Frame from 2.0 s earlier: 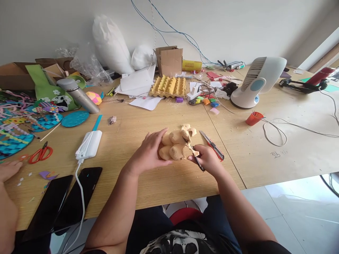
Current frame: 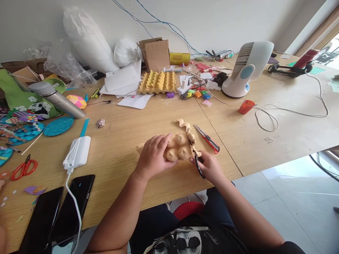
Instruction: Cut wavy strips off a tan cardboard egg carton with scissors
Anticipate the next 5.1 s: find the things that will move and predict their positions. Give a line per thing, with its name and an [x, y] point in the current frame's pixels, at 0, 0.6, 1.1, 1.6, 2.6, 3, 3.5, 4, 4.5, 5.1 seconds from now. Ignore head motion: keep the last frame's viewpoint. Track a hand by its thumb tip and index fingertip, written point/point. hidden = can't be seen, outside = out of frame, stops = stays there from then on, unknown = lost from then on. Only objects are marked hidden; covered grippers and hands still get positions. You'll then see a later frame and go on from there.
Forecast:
tan cardboard egg carton: [168, 148] [168, 147] [167, 145] [160, 144] [156, 142] [156, 142] [159, 142] [158, 142] [160, 139] [174, 142]
black-handled scissors: [197, 160] [196, 159] [196, 156] [197, 160] [193, 155] [192, 154] [197, 153] [196, 154] [200, 151] [204, 142]
left hand: [175, 159]/[173, 134] [176, 159]/[173, 134] [175, 156]/[171, 132] [172, 153]/[172, 134] [171, 148]/[173, 135] [170, 148]/[173, 135] [171, 149]/[176, 137] [170, 149]/[176, 137] [166, 148]/[172, 134] [166, 152]/[173, 134]
right hand: [189, 158]/[200, 163] [189, 157]/[199, 162] [189, 156]/[200, 162] [190, 159]/[200, 165] [186, 152]/[196, 160] [185, 151]/[195, 159] [188, 150]/[195, 159] [187, 152]/[199, 160] [191, 152]/[199, 159] [193, 144]/[193, 147]

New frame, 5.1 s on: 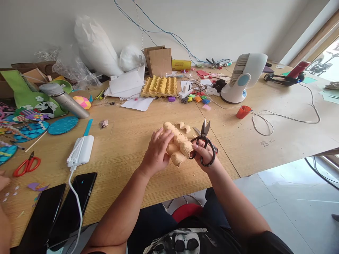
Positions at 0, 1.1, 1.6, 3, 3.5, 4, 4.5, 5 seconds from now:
tan cardboard egg carton: [175, 143] [139, 123] [144, 124] [139, 124] [142, 124] stops
black-handled scissors: [203, 143] [176, 139] [179, 146] [180, 145] [181, 146] stops
left hand: [167, 152]/[174, 135] [143, 136]/[140, 124] [143, 137]/[145, 125] [139, 136]/[140, 124] stops
right hand: [193, 145]/[193, 147] [176, 145]/[177, 141] [175, 153]/[179, 147] [178, 146]/[187, 146] [176, 151]/[187, 147] [176, 156]/[187, 149] stops

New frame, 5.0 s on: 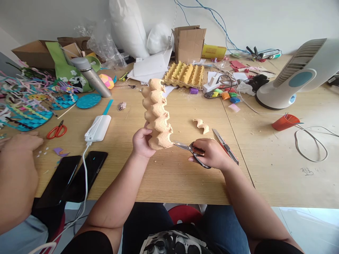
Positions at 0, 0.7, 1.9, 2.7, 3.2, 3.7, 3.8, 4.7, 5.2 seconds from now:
black-handled scissors: [193, 152] [192, 152] [193, 152] [192, 151] [194, 149] [191, 147] [191, 147] [194, 143] [192, 142]
left hand: [152, 129]/[155, 113] [152, 130]/[157, 114] [153, 130]/[157, 113] [153, 129]/[158, 115] [154, 129]/[158, 116] [155, 129]/[159, 116] [157, 130]/[162, 118] [158, 129]/[162, 117] [159, 126]/[155, 112]
right hand: [188, 158]/[202, 154] [186, 159]/[202, 155] [187, 159]/[201, 155] [186, 156]/[201, 155] [186, 153]/[203, 153] [185, 152]/[193, 148] [185, 152]/[192, 147] [188, 146]/[200, 148] [185, 148]/[186, 145]

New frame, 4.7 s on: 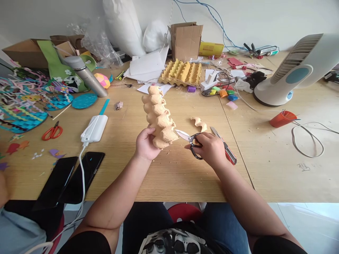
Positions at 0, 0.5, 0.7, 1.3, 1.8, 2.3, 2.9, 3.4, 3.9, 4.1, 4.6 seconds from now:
tan cardboard egg carton: [159, 117] [152, 113] [154, 113] [157, 114] stops
left hand: [156, 128]/[159, 116] [156, 125]/[152, 111] [158, 125]/[153, 111] [161, 127]/[158, 113] [161, 126]/[158, 113] [160, 126]/[158, 113] [161, 127]/[159, 114] stops
right hand: [186, 144]/[198, 146] [183, 146]/[184, 143] [183, 147]/[185, 148] [183, 144]/[191, 148] stops

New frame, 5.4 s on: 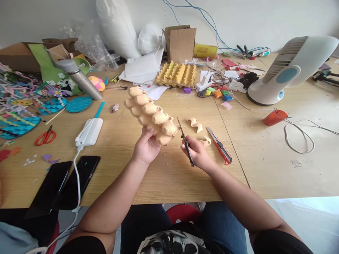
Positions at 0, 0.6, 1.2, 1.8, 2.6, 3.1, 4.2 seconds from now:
tan cardboard egg carton: [150, 116] [150, 116] [134, 103] [132, 101] [137, 104] [143, 108] [148, 109]
left hand: [154, 126]/[152, 113] [147, 128]/[149, 114] [149, 131]/[133, 109] [155, 136]/[135, 113] [150, 133]/[137, 110] [148, 132]/[141, 111] [148, 133]/[143, 112]
right hand: [177, 145]/[187, 149] [178, 146]/[188, 148] [181, 146]/[192, 148] [179, 146]/[192, 148] [179, 148]/[192, 150] [179, 150]/[193, 152] [179, 152]/[194, 152]

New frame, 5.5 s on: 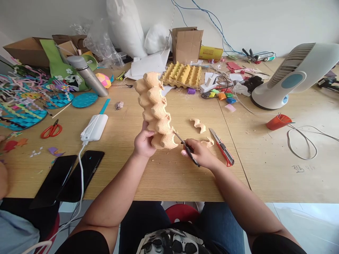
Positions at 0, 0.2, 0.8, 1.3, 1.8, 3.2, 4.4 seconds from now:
tan cardboard egg carton: [156, 111] [161, 114] [161, 112] [161, 112] [163, 114] [167, 118] [164, 117]
black-handled scissors: [187, 148] [187, 148] [188, 146] [188, 146] [192, 141] [186, 142] [187, 144]
left hand: [154, 130]/[155, 112] [159, 131]/[160, 115] [163, 134]/[162, 114] [163, 133]/[162, 115] [162, 132]/[162, 115] [159, 130]/[163, 116] [156, 130]/[162, 118]
right hand: [179, 152]/[187, 152] [180, 151]/[187, 150] [180, 148]/[192, 149] [180, 148]/[194, 150] [183, 143]/[196, 148] [184, 146]/[190, 145] [183, 148]/[190, 147]

